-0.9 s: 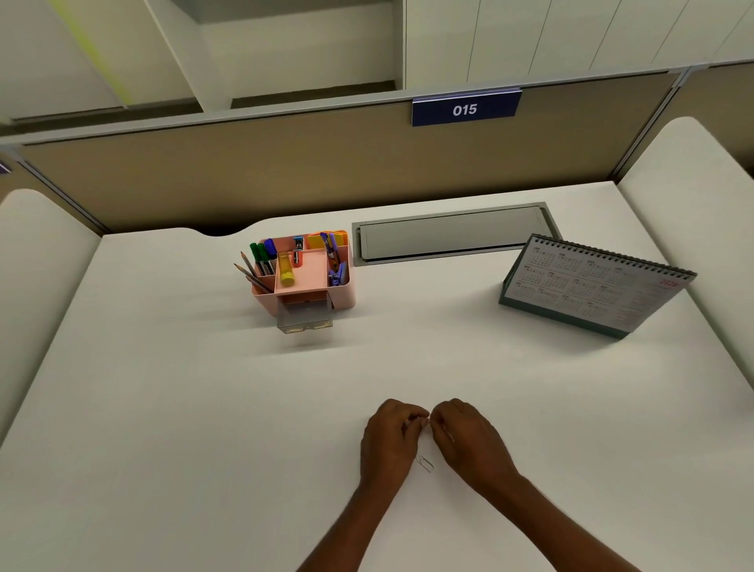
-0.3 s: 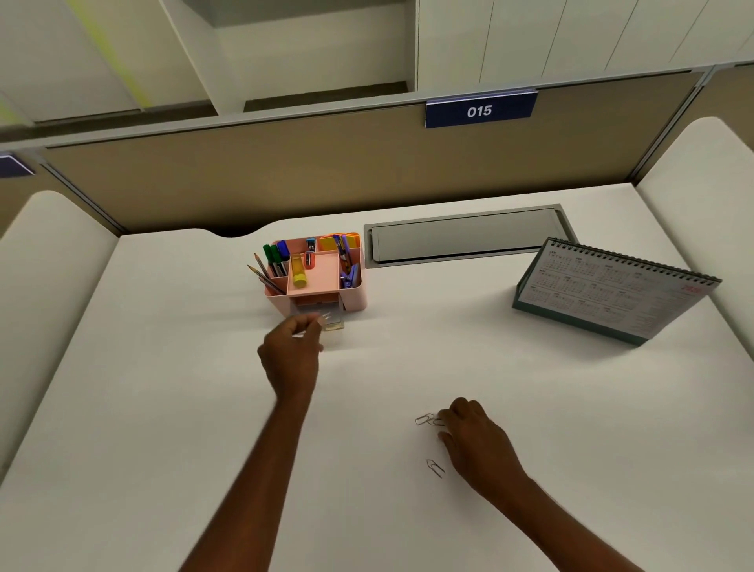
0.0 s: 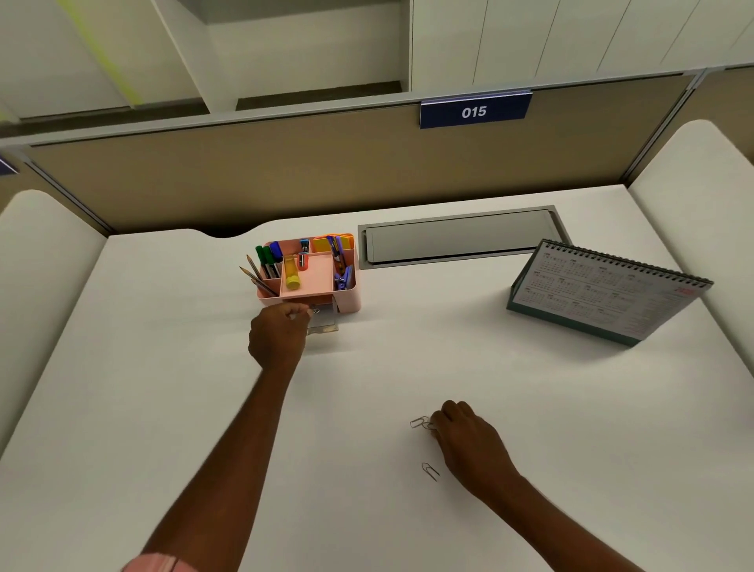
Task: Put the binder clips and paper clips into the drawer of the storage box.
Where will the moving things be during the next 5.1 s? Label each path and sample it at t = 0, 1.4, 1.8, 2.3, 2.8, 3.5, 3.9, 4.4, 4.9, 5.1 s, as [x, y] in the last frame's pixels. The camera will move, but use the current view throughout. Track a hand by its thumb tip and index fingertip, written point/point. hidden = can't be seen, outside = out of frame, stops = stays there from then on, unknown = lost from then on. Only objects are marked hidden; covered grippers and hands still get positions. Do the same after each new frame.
metal paper clip: [417, 421] hidden hidden [421, 413] [414, 411] [409, 407] [338, 332] hidden hidden hidden
left hand: [305, 307]/[299, 308] [423, 424]/[428, 422] [421, 421]/[417, 426] [419, 408]/[417, 407] [409, 408]/[410, 411] [405, 411]/[407, 409] [333, 335]/[334, 333] [308, 305]/[301, 312] [336, 319]/[332, 320] [413, 407]/[407, 396]
right hand: [447, 444]/[444, 438] [452, 442]/[447, 438] [462, 448]/[448, 442] [462, 440]/[448, 438] [467, 457]/[453, 453] [449, 445]/[446, 436] [462, 452]/[449, 441] [459, 455]/[451, 443] [449, 436]/[450, 436] [438, 424]/[437, 426]

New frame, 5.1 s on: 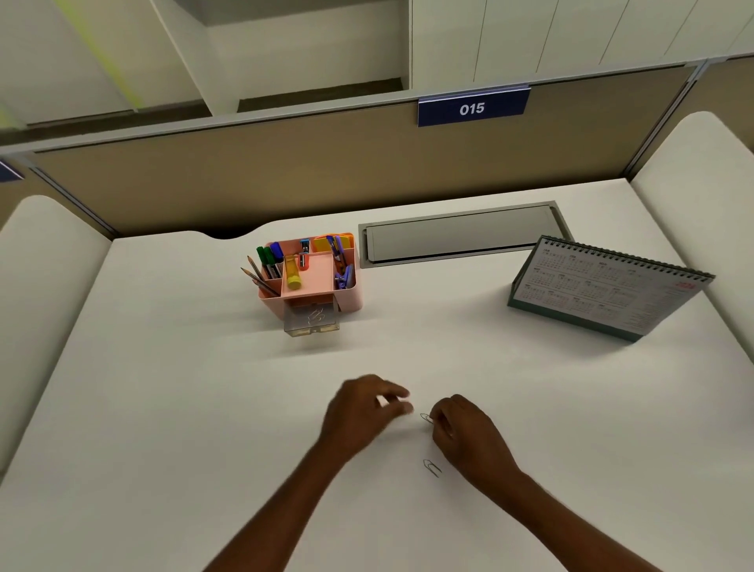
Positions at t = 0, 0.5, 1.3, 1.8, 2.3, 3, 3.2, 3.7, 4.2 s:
metal paper clip: [426, 418] [403, 398] [311, 313] hidden hidden hidden hidden hidden hidden
metal paper clip: [431, 467] hidden hidden hidden hidden [412, 439] [366, 385] hidden hidden
left hand: [412, 406]/[407, 395] [397, 397]/[397, 397] [305, 309]/[293, 309] [306, 310]/[299, 305] [411, 428]/[412, 425] [402, 440]/[405, 439] [356, 394]/[358, 392] [300, 311]/[295, 311] [298, 314]/[302, 321]
right hand: [439, 421]/[437, 423] [424, 445]/[426, 436] [465, 526]/[439, 513] [466, 510]/[442, 498] [421, 447]/[422, 451] [423, 440]/[420, 438] [435, 452]/[430, 450] stops

